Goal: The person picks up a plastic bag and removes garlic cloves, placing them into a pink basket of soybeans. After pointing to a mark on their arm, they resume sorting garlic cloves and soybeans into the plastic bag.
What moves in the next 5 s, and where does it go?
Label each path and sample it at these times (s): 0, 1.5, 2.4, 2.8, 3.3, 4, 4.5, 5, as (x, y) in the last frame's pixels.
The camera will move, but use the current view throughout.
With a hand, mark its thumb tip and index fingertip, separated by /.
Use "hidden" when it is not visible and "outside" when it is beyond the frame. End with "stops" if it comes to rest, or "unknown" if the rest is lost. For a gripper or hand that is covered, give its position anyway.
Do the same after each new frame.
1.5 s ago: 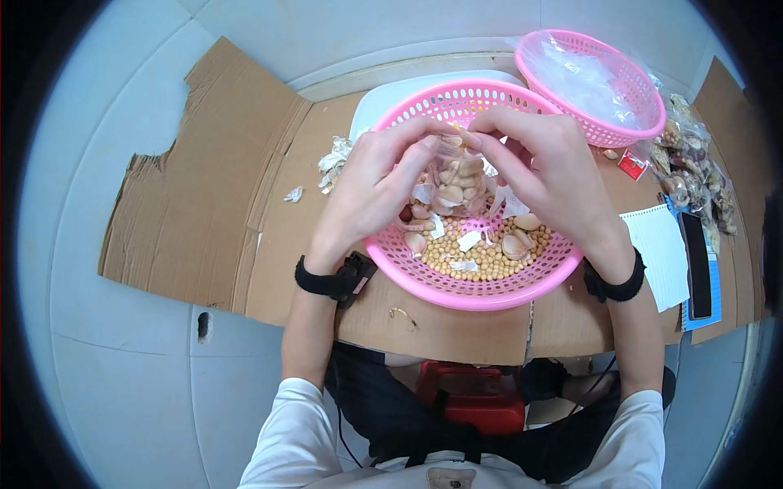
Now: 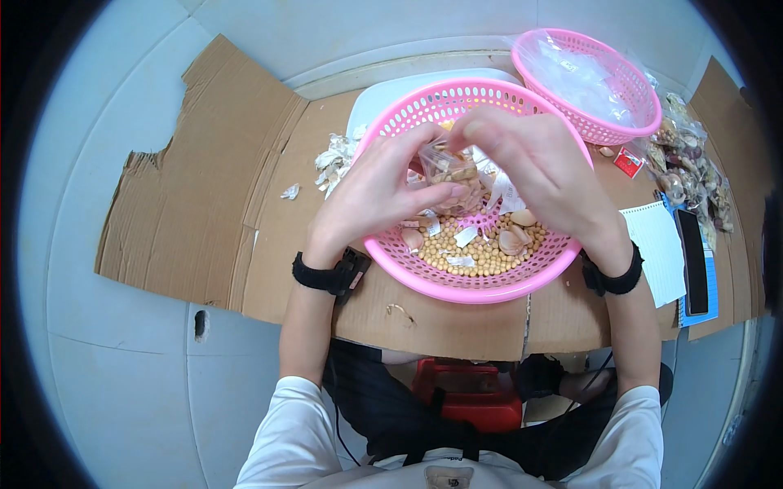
thin dried root strip: hidden hidden hidden (403, 131) (446, 132) (449, 147) hidden hidden
left hand: (460, 190)/(450, 138) (406, 153)/(401, 138) (415, 184)/(414, 163) (417, 146)/(410, 122) (445, 143)/(450, 119) (450, 182)/(446, 130) (453, 172)/(449, 139) (457, 160)/(461, 141)
right hand: (482, 129)/(448, 121) (477, 151)/(486, 148) (469, 138)/(476, 139) (486, 127)/(449, 115) (486, 124)/(448, 116) (466, 131)/(460, 123) (457, 157)/(471, 153) (459, 134)/(479, 131)

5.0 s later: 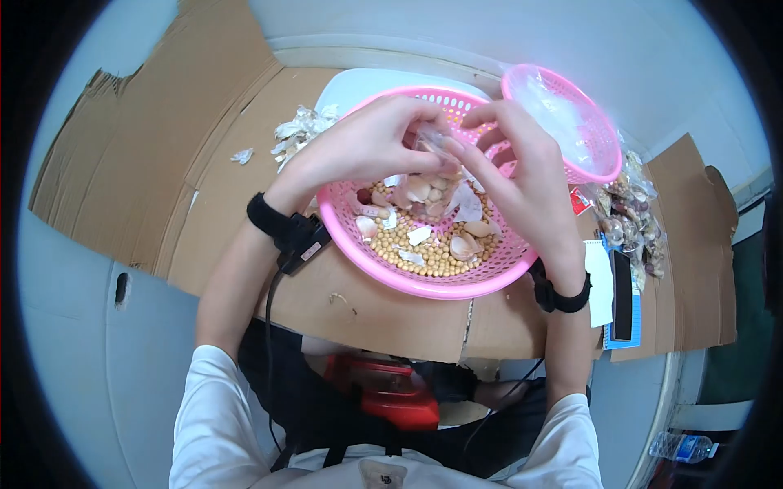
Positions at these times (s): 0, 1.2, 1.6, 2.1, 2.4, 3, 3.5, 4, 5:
clear bag filled with garlic and peanuts: (429, 175) (420, 177) (417, 175) (420, 177) (418, 174) (420, 181) (418, 180) (420, 168) (415, 117)
left hand: (437, 163)/(443, 147) (431, 168)/(441, 138) (429, 165)/(435, 138) (430, 161)/(432, 137) (426, 164)/(433, 136) (428, 166)/(440, 135) (423, 108)/(442, 134) (438, 129)/(440, 129) (428, 160)/(432, 112)
right hand: (457, 141)/(472, 143) (466, 131)/(463, 130) (453, 162)/(439, 155) (437, 259)/(433, 249) (432, 196)/(434, 192) (455, 141)/(449, 136) (459, 134)/(454, 136) (459, 139)/(453, 144) (480, 172)/(472, 155)

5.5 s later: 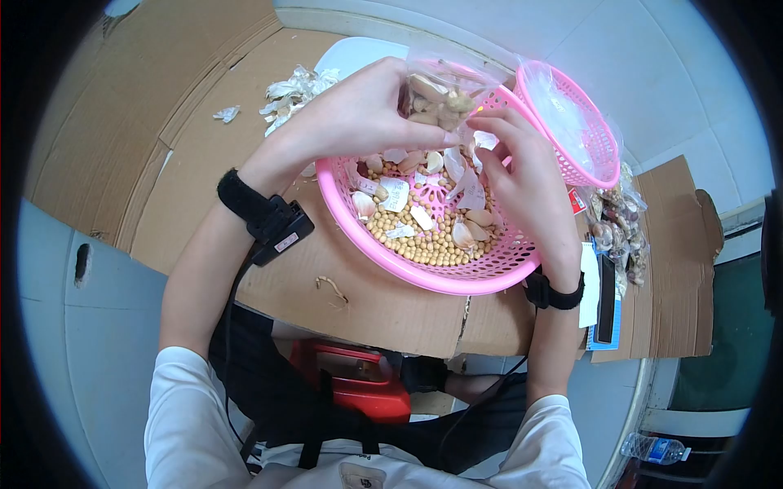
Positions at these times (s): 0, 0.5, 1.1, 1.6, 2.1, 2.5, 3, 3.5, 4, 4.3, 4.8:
clear bag filled with garlic and peanuts: (440, 95) (443, 100) (442, 101) (439, 114) (441, 144) (439, 143) (440, 147) (434, 153) (424, 159) (418, 172) (415, 151)
left hand: (450, 145)/(462, 97) (453, 153)/(472, 99) (448, 154)/(467, 100) (446, 163)/(465, 121) (437, 191)/(462, 138) (427, 177)/(455, 135) (426, 185)/(443, 146) (440, 195)/(458, 147) (454, 198)/(455, 153) (485, 146)/(467, 151) (469, 103)/(444, 130)
right hand: (484, 153)/(475, 128) (484, 140)/(490, 112) (483, 137)/(488, 133) (510, 123)/(508, 114) (508, 121)/(510, 112) (494, 133)/(495, 125) (489, 140)/(489, 130) (487, 148)/(485, 141) (475, 160)/(471, 151) (478, 156)/(471, 143) (507, 114)/(491, 123)

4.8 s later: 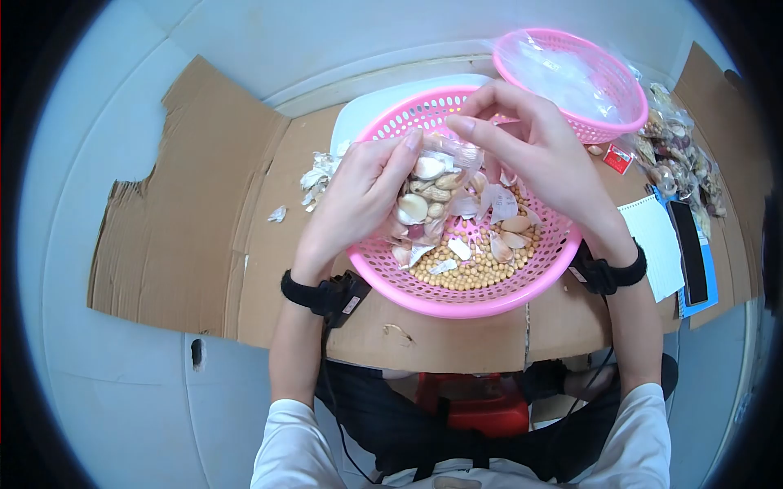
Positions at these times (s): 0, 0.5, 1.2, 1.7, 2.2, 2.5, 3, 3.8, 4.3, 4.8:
clear bag filled with garlic and peanuts: (429, 189) (424, 181) (430, 194) (428, 200) (424, 192) (428, 167) (710, 134) (677, 134) hidden hidden
left hand: (424, 140)/(430, 167) (404, 120)/(428, 144) (422, 139)/(426, 147) (426, 147)/(416, 163) (417, 138)/(412, 156) (386, 113)/(385, 142) (358, 94)/(395, 92) (367, 105)/(386, 126) (414, 144)/(399, 150) (418, 151)/(400, 159)
right hand: (457, 132)/(460, 142) (458, 145)/(472, 162) (453, 156)/(469, 168) (445, 164)/(451, 168) (448, 150)/(459, 155) (428, 213)/(437, 142) (714, 154)/(713, 137) (715, 104)/(711, 110) (549, 89)/(551, 83) (518, 80)/(516, 81)

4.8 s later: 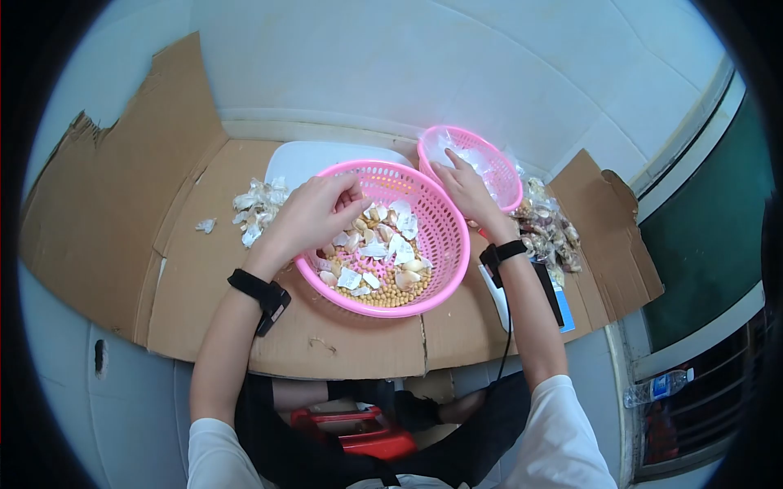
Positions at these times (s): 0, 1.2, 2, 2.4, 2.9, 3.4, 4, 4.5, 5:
clear plastic zip bag: (458, 161) (389, 155) (393, 153) (393, 150) (392, 149) (394, 149) (395, 152) (395, 152) (398, 181)
left hand: (368, 202)/(348, 205) (361, 178)/(350, 198) (354, 169)/(346, 186) (348, 158)/(350, 180) (351, 165)/(343, 186) (349, 161)/(344, 183) (351, 166)/(345, 183) (355, 169)/(349, 182) (323, 139)/(345, 149)
right hand: (435, 168)/(431, 167) (423, 176)/(417, 182) (427, 177)/(418, 182) (436, 170)/(422, 171) (436, 170)/(422, 171) (436, 171)/(423, 171) (436, 171)/(424, 172) (439, 169)/(425, 167) (444, 170)/(434, 163)

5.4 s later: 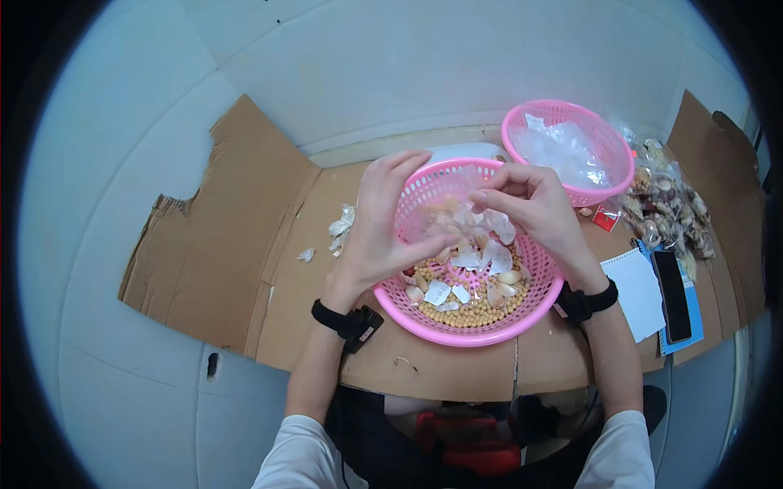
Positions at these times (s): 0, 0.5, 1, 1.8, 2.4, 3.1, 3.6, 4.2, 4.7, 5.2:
clear plastic zip bag: (450, 220) (446, 229) (435, 226) (433, 229) (425, 208) (428, 212) (432, 218) (416, 208) (438, 237) (436, 242)
small peanut piece: hidden hidden hidden hidden hidden (470, 225) (463, 184) hidden hidden hidden
left hand: (450, 231)/(422, 152) (451, 263)/(455, 190) (447, 248)/(449, 180) (452, 247)/(447, 201) (445, 218)/(425, 165) (453, 226)/(434, 173) (454, 241)/(446, 181) (446, 214)/(418, 180) (454, 259)/(441, 214) (450, 261)/(442, 229)
right hand: (480, 196)/(480, 193) (453, 218)/(479, 231) (468, 212)/(459, 216) (464, 207)/(440, 220) (476, 232)/(472, 223) (477, 240)/(471, 224) (476, 193)/(475, 182) (472, 237)/(459, 213) (473, 253)/(476, 249) (484, 244)/(465, 226)

